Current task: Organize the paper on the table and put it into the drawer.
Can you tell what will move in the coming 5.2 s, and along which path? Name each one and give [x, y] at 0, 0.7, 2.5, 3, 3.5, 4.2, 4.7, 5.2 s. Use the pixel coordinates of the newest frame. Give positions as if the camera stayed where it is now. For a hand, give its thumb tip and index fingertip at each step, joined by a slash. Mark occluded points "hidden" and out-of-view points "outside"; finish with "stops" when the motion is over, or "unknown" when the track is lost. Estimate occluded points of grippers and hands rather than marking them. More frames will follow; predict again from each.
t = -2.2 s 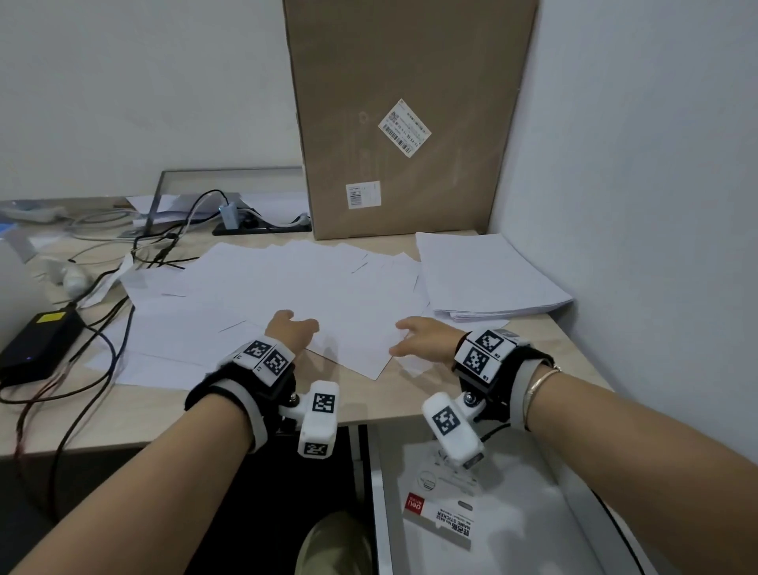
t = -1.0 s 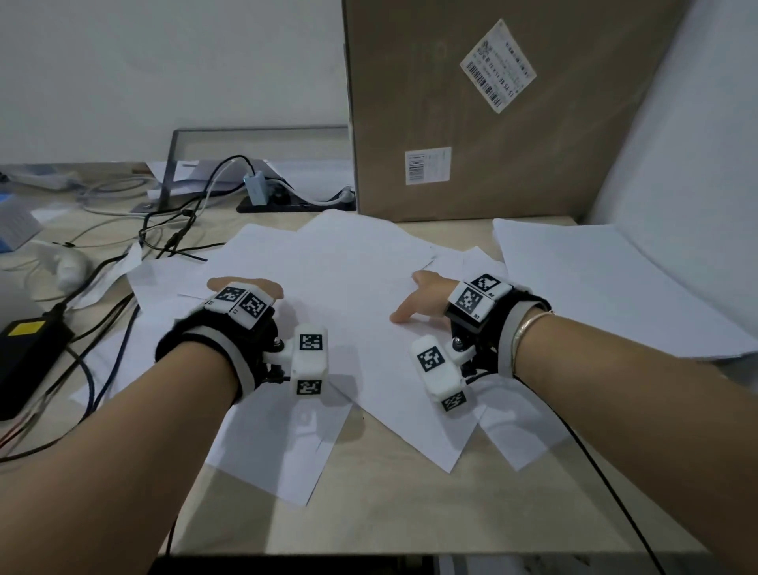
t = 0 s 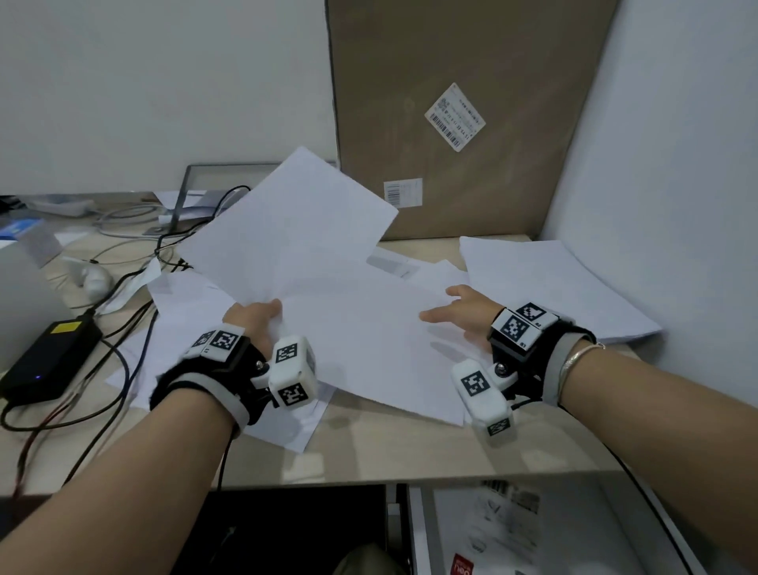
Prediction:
bunch of white paper sheets: [338, 296] [376, 320] [295, 296] [300, 283] [368, 229] [356, 322] [347, 310] [361, 329]
left hand: [277, 304]/[259, 316] [261, 347]/[267, 356] unknown
right hand: [422, 314]/[450, 292] [501, 307]/[493, 305] [372, 269]/[390, 274] [388, 273]/[391, 268] [469, 241]/[470, 240] [465, 332]/[467, 322] [452, 318]/[478, 339] [475, 322]/[474, 328]

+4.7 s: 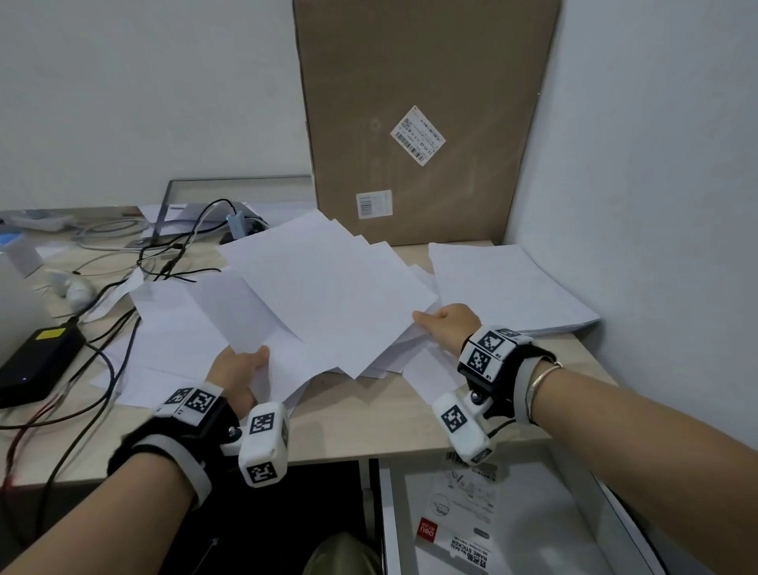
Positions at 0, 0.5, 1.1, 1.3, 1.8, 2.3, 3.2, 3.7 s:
bunch of white paper sheets: [320, 308] [333, 325] [324, 319] [326, 292] [340, 295] [342, 297] [511, 282] [502, 287]
left hand: [267, 352]/[264, 348] [250, 364]/[251, 362] [249, 346]/[246, 343] [248, 311]/[253, 303] [266, 295]/[268, 272] [289, 306]/[282, 290] [284, 334]/[295, 333] [204, 362]/[190, 357]
right hand: [416, 314]/[438, 330] [437, 317]/[437, 322] [412, 315]/[433, 290] [411, 299]/[413, 290] [424, 298]/[418, 273] [415, 316]/[410, 302] [514, 305]/[520, 304] [416, 329]/[423, 337]

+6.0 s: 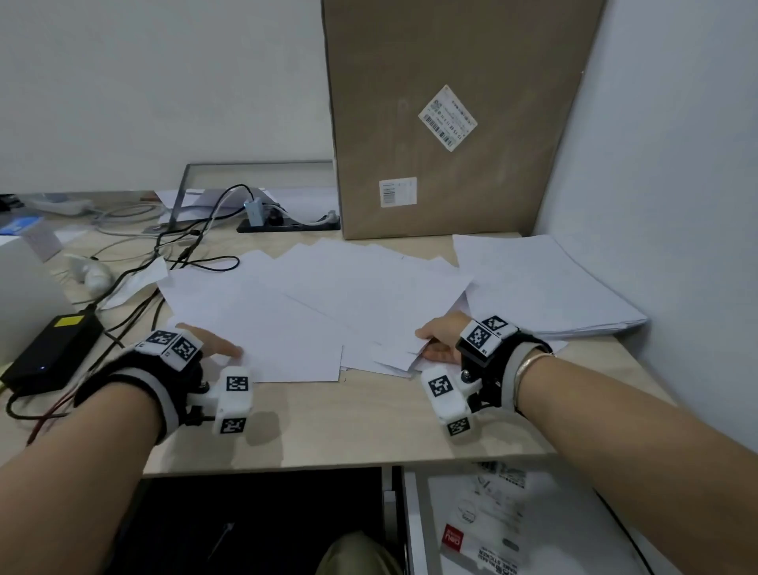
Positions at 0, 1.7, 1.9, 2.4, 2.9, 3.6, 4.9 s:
bunch of white paper sheets: [320, 311] [309, 256] [323, 238] [373, 319] [379, 332] [378, 349] [392, 329]
left hand: [242, 356]/[209, 352] [214, 319]/[188, 318] [205, 300]/[192, 312] [299, 336]/[278, 338] [311, 367]/[301, 358] [261, 329]/[271, 325] [305, 300]/[270, 296]
right hand: [418, 337]/[422, 335] [453, 310]/[449, 308] [477, 299]/[469, 298] [473, 337]/[471, 351] [468, 358]/[472, 356] [475, 360]/[467, 359] [486, 348]/[478, 333]

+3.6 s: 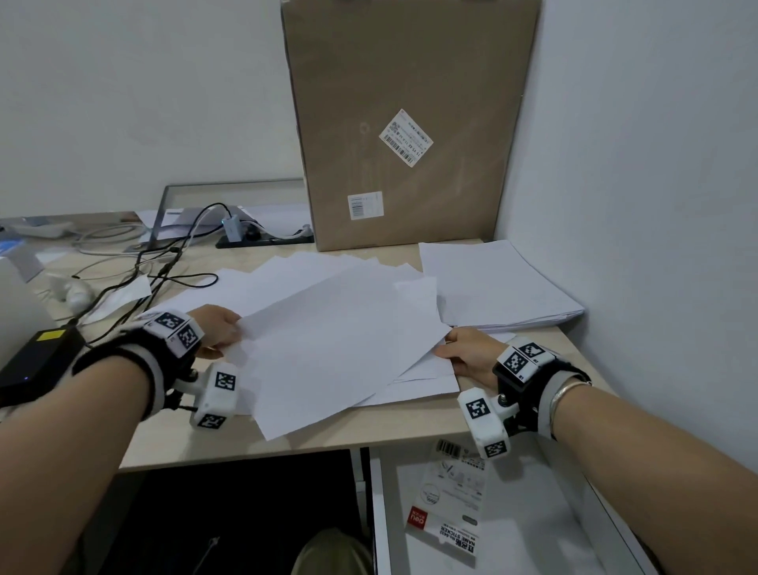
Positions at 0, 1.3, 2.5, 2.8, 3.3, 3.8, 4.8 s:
bunch of white paper sheets: [343, 346] [357, 328] [361, 294] [364, 287] [498, 253] [495, 280] [483, 278]
left hand: [235, 334]/[245, 330] [276, 305]/[245, 304] [297, 292]/[298, 274] [311, 296]/[300, 290] [310, 314]/[311, 307] [296, 330]/[303, 326] [261, 316]/[245, 322]
right hand: [432, 353]/[426, 353] [442, 341]/[436, 329] [428, 282]/[427, 273] [428, 312]/[425, 300] [530, 289]/[522, 292] [488, 294]/[490, 326] [367, 356]/[374, 333]

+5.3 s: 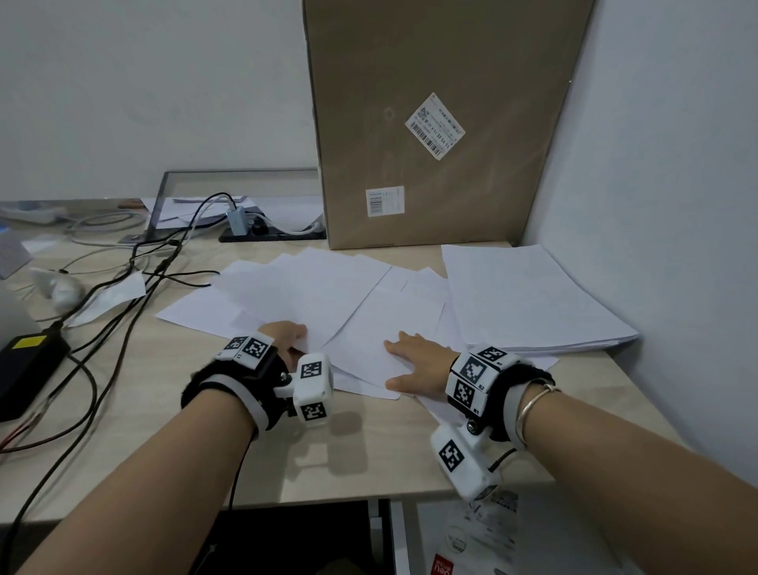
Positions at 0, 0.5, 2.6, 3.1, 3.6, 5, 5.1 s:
bunch of white paper sheets: [326, 308] [276, 291] [344, 320] [359, 310] [364, 312] [355, 302] [350, 307]
left hand: [304, 327]/[305, 334] [228, 327]/[225, 336] [248, 328]/[206, 326] unknown
right hand: [388, 381]/[390, 341] [395, 365]/[403, 338] [447, 327]/[451, 321] [445, 332]/[453, 326] [444, 334]/[445, 332] [435, 323]/[431, 321] [442, 327]/[447, 315]

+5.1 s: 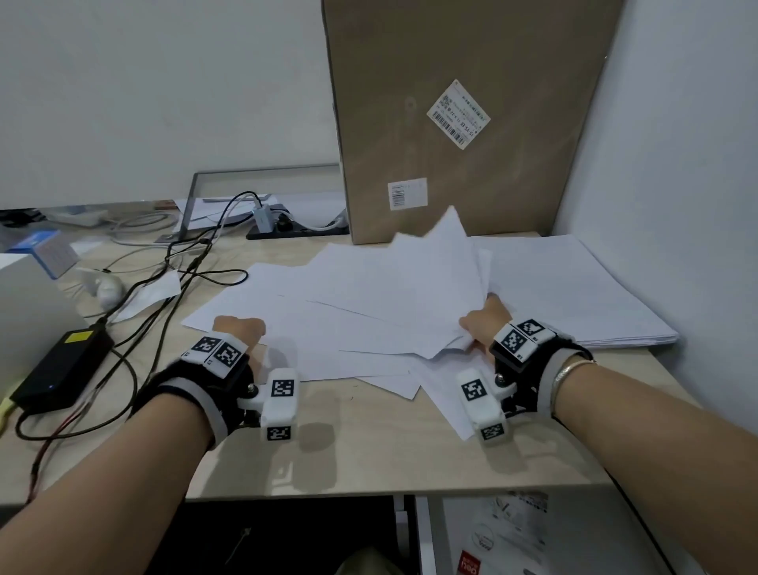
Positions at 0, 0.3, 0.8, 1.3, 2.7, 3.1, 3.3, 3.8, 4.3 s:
bunch of white paper sheets: [373, 302] [374, 308] [376, 312] [375, 307] [356, 172] [394, 273] [410, 329] [379, 340] [355, 280]
left hand: [261, 330]/[260, 336] [262, 322]/[226, 306] [279, 322]/[263, 329] [289, 316]/[274, 322] [232, 266]/[222, 266] [297, 335]/[302, 331] [320, 369]/[314, 377] [301, 360]/[295, 368] [294, 309]/[288, 315]
right hand: [468, 322]/[473, 309] [460, 325]/[467, 313] [453, 333]/[456, 325] [450, 337]/[460, 326] [491, 235]/[489, 228] [485, 303]/[480, 294] [497, 342]/[491, 327] [469, 350]/[472, 353] [463, 285]/[491, 259]

